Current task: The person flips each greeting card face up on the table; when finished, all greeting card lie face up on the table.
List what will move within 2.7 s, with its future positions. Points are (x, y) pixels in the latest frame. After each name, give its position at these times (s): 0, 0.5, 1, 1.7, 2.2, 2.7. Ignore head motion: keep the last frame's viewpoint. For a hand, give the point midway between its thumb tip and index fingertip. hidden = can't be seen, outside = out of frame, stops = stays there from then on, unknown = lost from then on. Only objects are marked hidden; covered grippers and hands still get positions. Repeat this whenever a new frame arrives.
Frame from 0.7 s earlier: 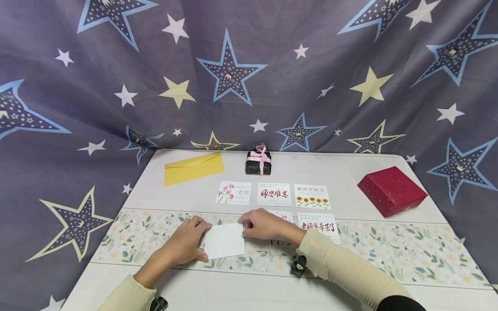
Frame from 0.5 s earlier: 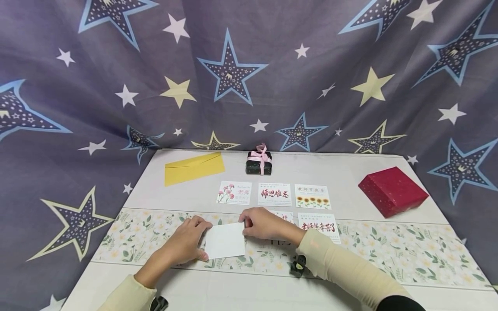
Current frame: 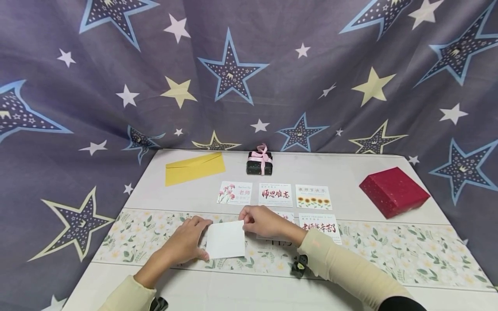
white greeting card with red calligraphy: (226, 239) (224, 226) (226, 210) (226, 210) (228, 218) (229, 222)
left hand: (206, 238) (202, 222) (203, 208) (207, 210) (211, 214) (214, 218)
right hand: (237, 224) (234, 214) (237, 206) (236, 214) (236, 217) (237, 222)

